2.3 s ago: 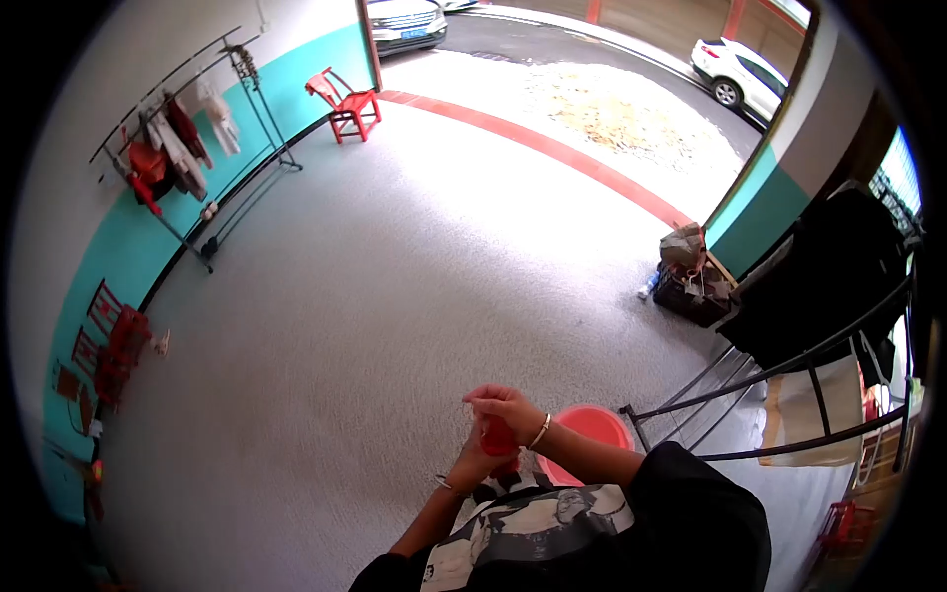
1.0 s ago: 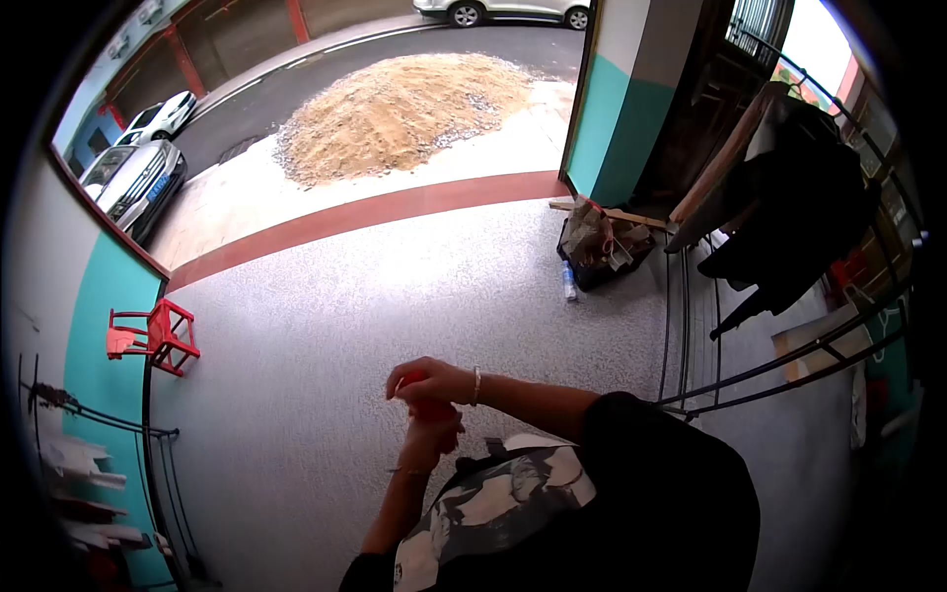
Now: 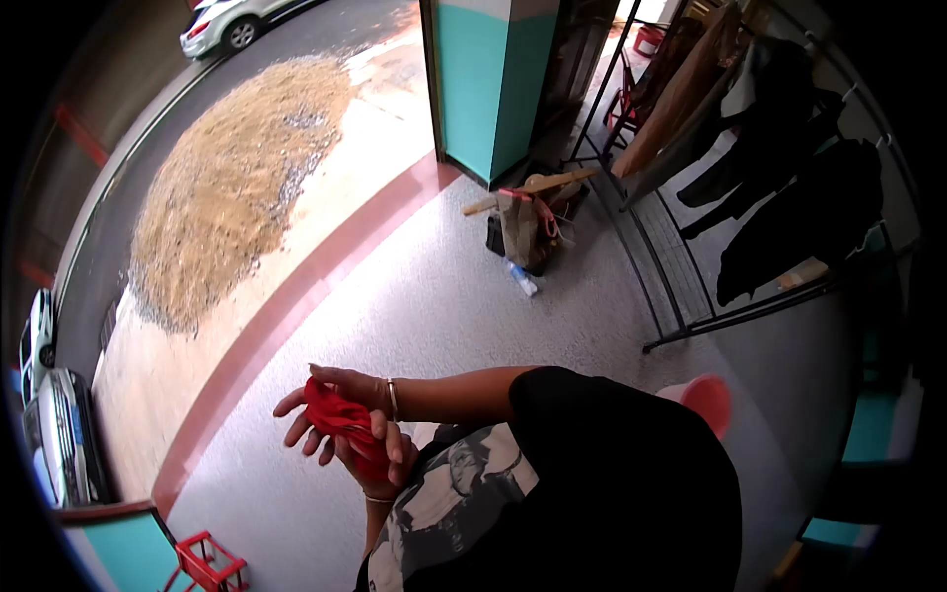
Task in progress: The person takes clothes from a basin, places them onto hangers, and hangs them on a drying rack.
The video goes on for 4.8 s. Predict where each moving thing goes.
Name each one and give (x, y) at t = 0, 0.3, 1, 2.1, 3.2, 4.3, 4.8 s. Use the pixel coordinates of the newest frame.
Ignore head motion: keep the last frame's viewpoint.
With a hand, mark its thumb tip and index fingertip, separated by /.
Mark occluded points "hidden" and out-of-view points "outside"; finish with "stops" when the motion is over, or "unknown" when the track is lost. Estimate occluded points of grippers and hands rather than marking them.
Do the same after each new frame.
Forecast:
red underwear: (346, 423) (295, 309) (274, 99) (276, 84) (287, 94) (194, 185) (173, 231)
left hand: (336, 433)/(377, 432) (283, 303)/(314, 298) (264, 109)/(281, 106) (287, 89)/(282, 92) (291, 94)/(286, 98) (114, 105)/(111, 103) (71, 149)/(71, 151)
right hand: (312, 364)/(286, 415) (250, 263)/(253, 292) (286, 79)/(263, 82) (268, 69)/(273, 76) (281, 90)/(285, 93) (195, 177)/(192, 183) (171, 224)/(172, 232)

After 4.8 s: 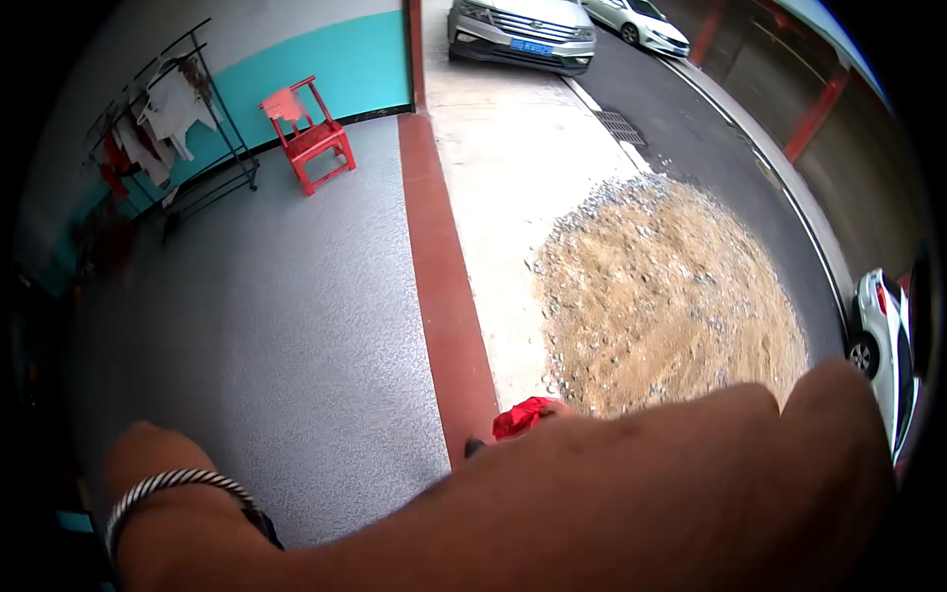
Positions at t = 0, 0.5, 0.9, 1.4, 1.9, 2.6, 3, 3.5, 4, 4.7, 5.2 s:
red underwear: (522, 417) (343, 316) (220, 228) (195, 205) (148, 204) (138, 179) (129, 176) (114, 199) (123, 183) stops
left hand: (674, 466)/(712, 394) (295, 197)/(304, 182) (214, 235)/(219, 230) (182, 209)/(188, 210) (141, 207)/(144, 212) (133, 171)/(134, 175) (123, 175)/(124, 177) (113, 196)/(113, 200) (119, 183)/(118, 187) stops
right hand: (536, 417)/(525, 412) (372, 283)/(365, 279) (230, 205)/(226, 205) (209, 192)/(209, 192) (159, 187)/(158, 191) (146, 180)/(147, 180) (135, 174)/(135, 176) (128, 148)/(129, 149) (130, 100)/(129, 100) (122, 90)/(122, 89) (127, 88)/(128, 86)

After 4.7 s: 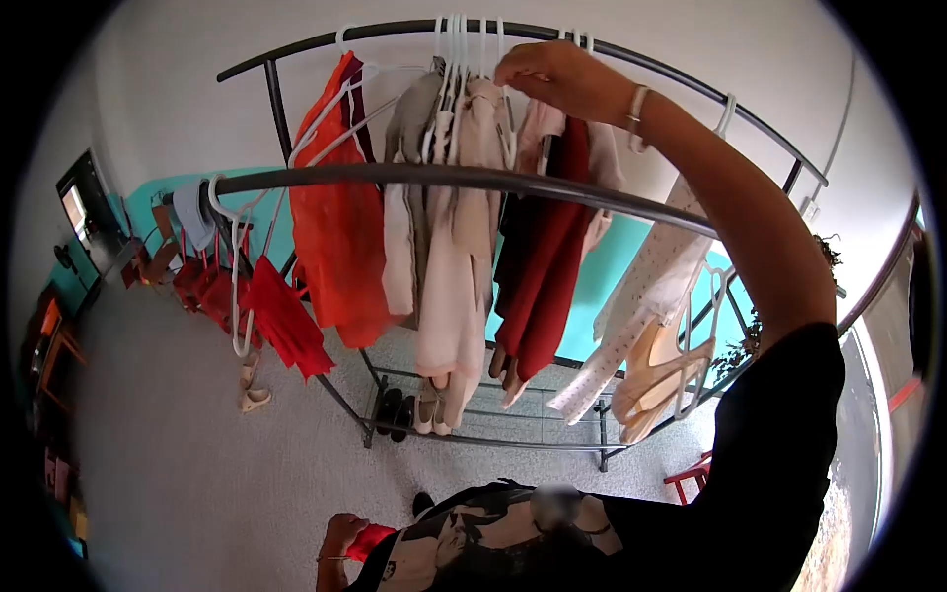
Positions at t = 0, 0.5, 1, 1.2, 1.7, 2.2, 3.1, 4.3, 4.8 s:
red underwear: (371, 542) (348, 490) (355, 495) (359, 496) (330, 510) (346, 490) (360, 471) (427, 477) (605, 455)
white plastic hanger: (507, 130) (507, 130) (507, 130) (507, 130) (544, 112) (581, 115) (573, 126) (741, 219) (754, 499)
bunch of pale clothes on hangers: (444, 237) (444, 237) (460, 215) (454, 215) stops
left hand: (367, 523)/(360, 529) (339, 481)/(332, 486) (348, 483)/(341, 492) (350, 489)/(345, 496) (340, 499)/(335, 504) (338, 498)/(334, 502) (352, 474)/(347, 474) (429, 466)/(427, 460) (613, 432)/(619, 433)
right hand: (512, 80)/(505, 76) (467, 82)/(474, 78) (427, 46)/(422, 33) (416, 59)/(419, 46) (503, 83)/(514, 72) (551, 76)/(564, 83) (551, 84)/(571, 100) (772, 173)/(759, 185) (761, 492)/(747, 491)

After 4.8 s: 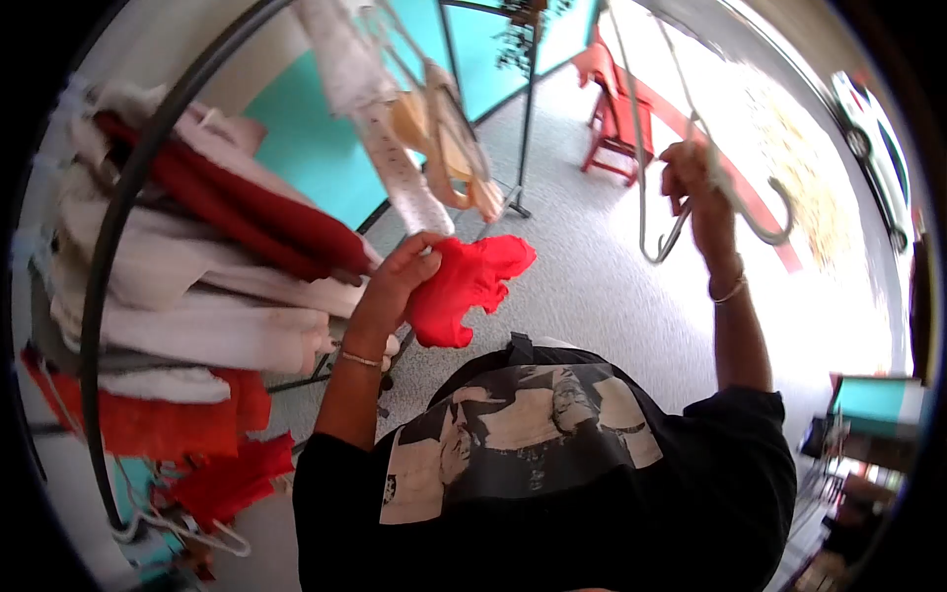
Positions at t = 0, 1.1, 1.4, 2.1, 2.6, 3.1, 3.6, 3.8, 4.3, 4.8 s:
red underwear: (463, 284) (755, 405) (778, 429) (810, 481) (796, 536) outside outside outside outside outside
white plastic hanger: (678, 148) (736, 399) (748, 421) (798, 498) (772, 564) outside outside outside outside outside
left hand: (441, 259)/(452, 248) (802, 398)/(802, 398) (812, 418)/(812, 418) (811, 440)/(810, 442) (822, 509)/(821, 509) (804, 570)/(803, 569) outside outside outside outside
right hand: (684, 155)/(663, 163) (749, 406)/(741, 402) (763, 446)/(758, 443) (811, 517)/(806, 523) (772, 576)/(767, 576) outside outside outside outside outside

